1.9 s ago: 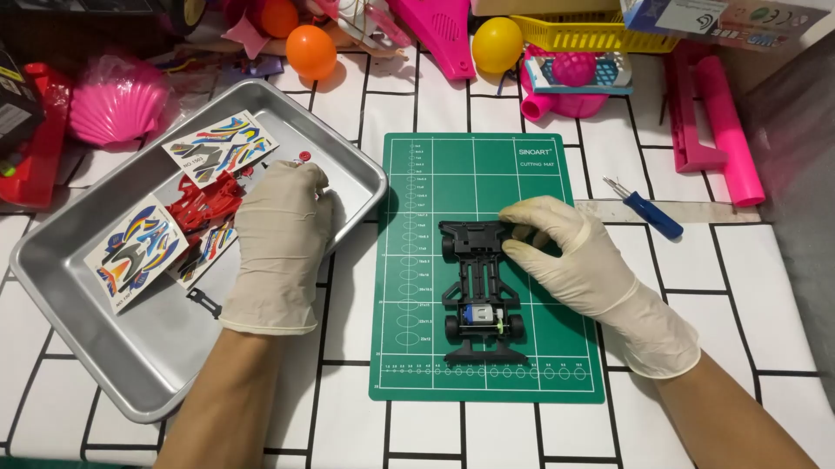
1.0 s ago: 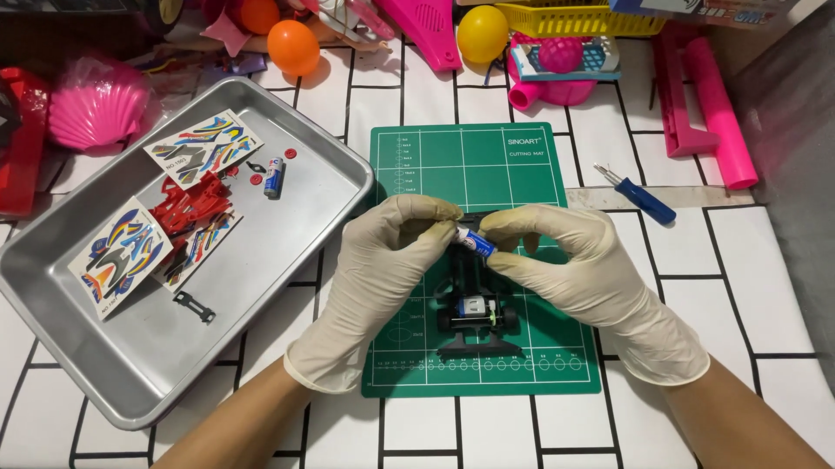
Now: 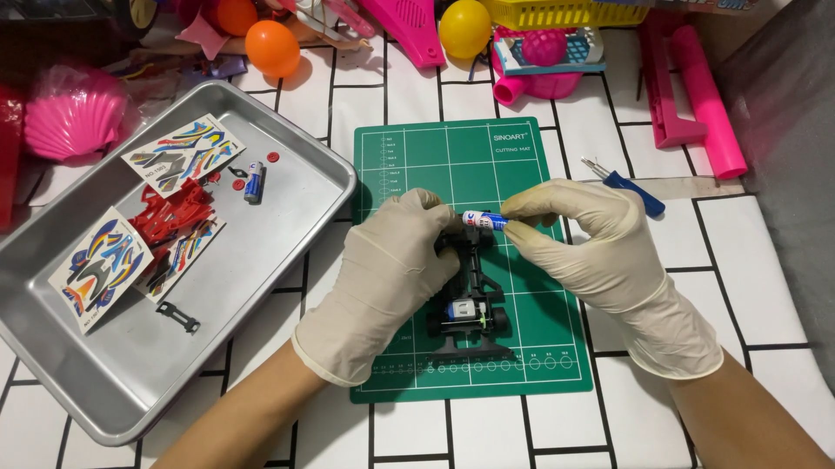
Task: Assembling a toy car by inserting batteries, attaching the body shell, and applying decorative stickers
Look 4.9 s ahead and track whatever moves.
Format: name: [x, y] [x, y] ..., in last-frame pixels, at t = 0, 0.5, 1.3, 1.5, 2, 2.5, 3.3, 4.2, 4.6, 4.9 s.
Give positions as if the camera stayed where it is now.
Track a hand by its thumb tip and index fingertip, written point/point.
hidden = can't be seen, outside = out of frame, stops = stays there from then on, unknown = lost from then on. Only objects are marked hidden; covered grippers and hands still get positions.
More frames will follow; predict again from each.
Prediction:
blue and white AA battery: [485, 220] [480, 220] [470, 260] [465, 262] [451, 267] [450, 262] stops
left hand: [450, 252]/[452, 233] [437, 247]/[435, 246] [435, 247]/[446, 208] [437, 248]/[445, 209] [438, 247]/[443, 210] [440, 248]/[443, 210] [441, 248]/[444, 209] [457, 301]/[448, 266] [461, 315]/[465, 282] [461, 311]/[468, 288]
right hand: [502, 225]/[500, 213] [500, 226]/[498, 214] [485, 269]/[493, 260] [481, 272]/[487, 266] [466, 275]/[486, 283] [467, 269]/[488, 285] [495, 269]/[476, 277] [481, 276]/[489, 282] [486, 272]/[488, 279] [485, 273]/[497, 283]

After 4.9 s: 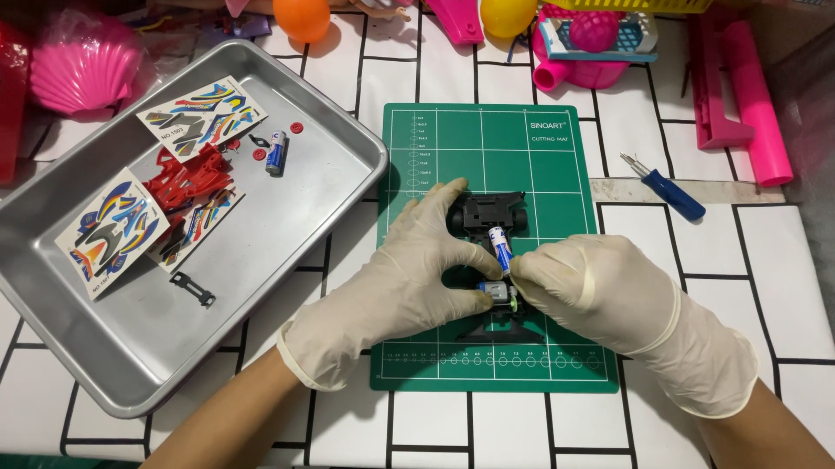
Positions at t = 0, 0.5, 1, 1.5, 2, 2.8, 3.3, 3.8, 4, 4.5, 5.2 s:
blue and white AA battery: [277, 152] [277, 152] [277, 152] [277, 152] hidden hidden [444, 206] [488, 237] [492, 242] [489, 254] [486, 255]
left hand: [491, 304]/[499, 281] [490, 310]/[477, 269] [489, 314]/[487, 245] [496, 299]/[488, 229] [328, 155]/[305, 148] [326, 177]/[322, 170] [430, 192]/[433, 169] [474, 223]/[472, 217] [461, 213]/[467, 189] [471, 243]/[478, 201] [472, 247]/[478, 208]
right hand: [520, 266]/[531, 277] [521, 265]/[515, 269] [521, 268]/[510, 270] [511, 264]/[509, 257] [516, 253]/[515, 252] [514, 251]/[514, 248] [513, 245]/[506, 237] [509, 259]/[499, 253] [509, 268]/[505, 255] [501, 277]/[499, 266] [496, 285]/[489, 271]

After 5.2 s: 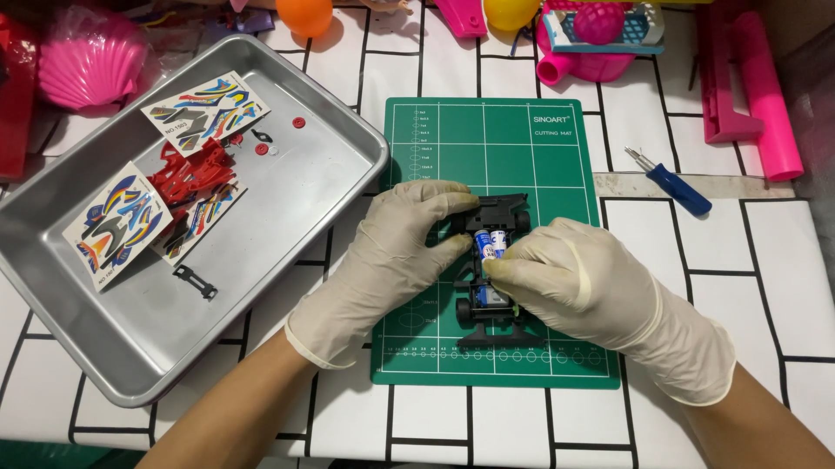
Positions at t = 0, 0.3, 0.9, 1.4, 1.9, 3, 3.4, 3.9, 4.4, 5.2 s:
blue and white AA battery: [500, 246] [500, 246] [500, 246] [500, 246] [500, 246] [500, 246] [510, 270] [526, 259] [527, 257] [530, 266]
black toy car chassis: [492, 271] [492, 271] [492, 271] [492, 271] [492, 271] [495, 280] [500, 280] [514, 266] [513, 264] [515, 271]
left hand: [472, 241]/[478, 202] [471, 240]/[477, 203] [471, 244]/[477, 206] [472, 244]/[476, 206] [470, 245]/[477, 208] [493, 278]/[486, 190] [491, 285]/[503, 174] [520, 284]/[487, 165] [523, 277]/[502, 183] [519, 283]/[510, 201]
right hand: [495, 279]/[487, 265] [500, 269]/[491, 271] [502, 267]/[488, 271] [509, 263]/[488, 273] [505, 264]/[491, 276] [534, 214]/[530, 183] [535, 202]/[525, 203] [553, 195]/[545, 188] [528, 231]/[550, 195] [523, 229]/[545, 206]

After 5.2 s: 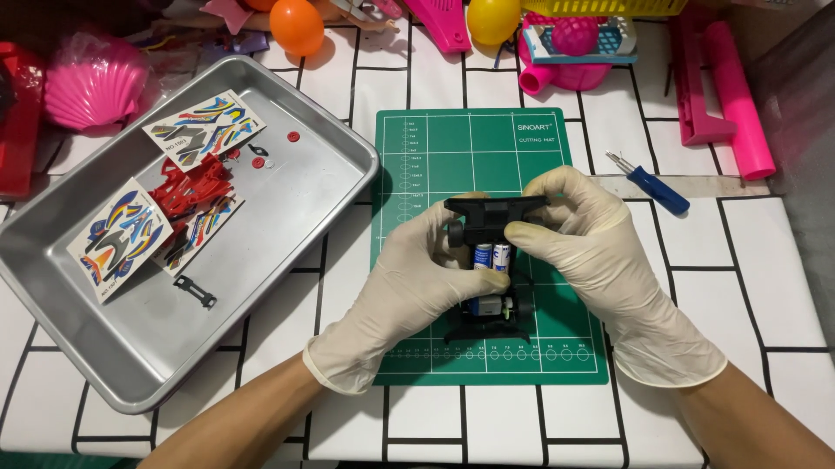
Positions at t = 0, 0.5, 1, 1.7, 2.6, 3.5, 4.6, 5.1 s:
left hand: [504, 283]/[494, 205] [505, 284]/[496, 210] [505, 283]/[497, 211] [506, 283]/[496, 220] [505, 283]/[492, 236] stops

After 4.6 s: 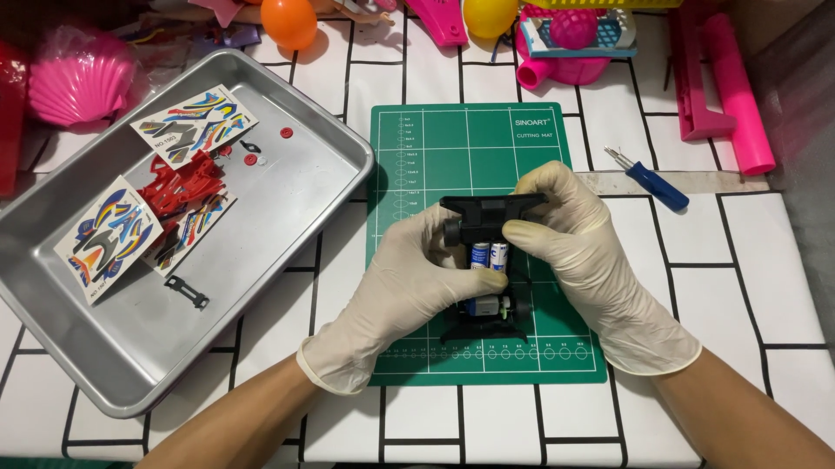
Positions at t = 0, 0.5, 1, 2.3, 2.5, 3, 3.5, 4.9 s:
left hand: [505, 284]/[487, 237] [503, 281]/[488, 235] [503, 282]/[483, 237] [504, 282]/[485, 239] [504, 283]/[487, 235] [507, 283]/[495, 230] [504, 283]/[495, 207] [477, 279]/[466, 211]
right hand: [504, 228]/[521, 204] [504, 229]/[520, 201] [504, 229]/[520, 201] [502, 230]/[520, 200] [503, 230]/[519, 203] [504, 232]/[521, 205] [504, 231]/[523, 203] [490, 265]/[486, 247]

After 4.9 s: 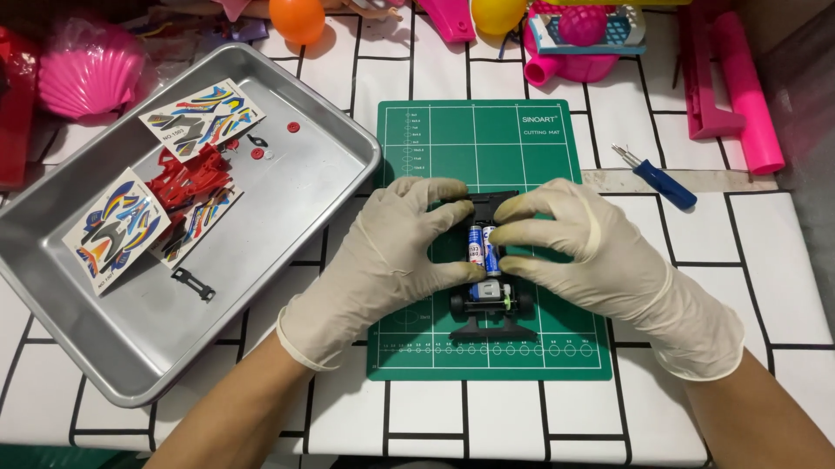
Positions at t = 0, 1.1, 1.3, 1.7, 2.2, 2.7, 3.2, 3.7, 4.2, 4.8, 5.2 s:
blue and white AA battery: [491, 250] [494, 264] [494, 263] [499, 245] [502, 227] [498, 229] hidden hidden hidden hidden hidden
blue and white AA battery: [476, 248] [480, 254] [478, 250] [486, 244] [487, 228] [482, 232] hidden hidden hidden hidden hidden
left hand: [483, 275]/[473, 206] [484, 270]/[477, 215] [484, 260]/[478, 212] [484, 239]/[488, 212] [486, 230]/[494, 197] [499, 240]/[495, 206] [478, 208]/[475, 177] [330, 143]/[333, 126] [334, 149]/[335, 148] [347, 155]/[342, 165] [346, 157]/[340, 151]
right hand: [497, 261]/[493, 243] [495, 276]/[487, 249] [501, 266]/[488, 247] [507, 242]/[494, 231] [508, 219]/[497, 209] [502, 226]/[507, 204] [531, 195]/[531, 183] [521, 204]/[518, 192] [522, 207]/[518, 198] [530, 201]/[524, 194] [528, 202]/[524, 195]

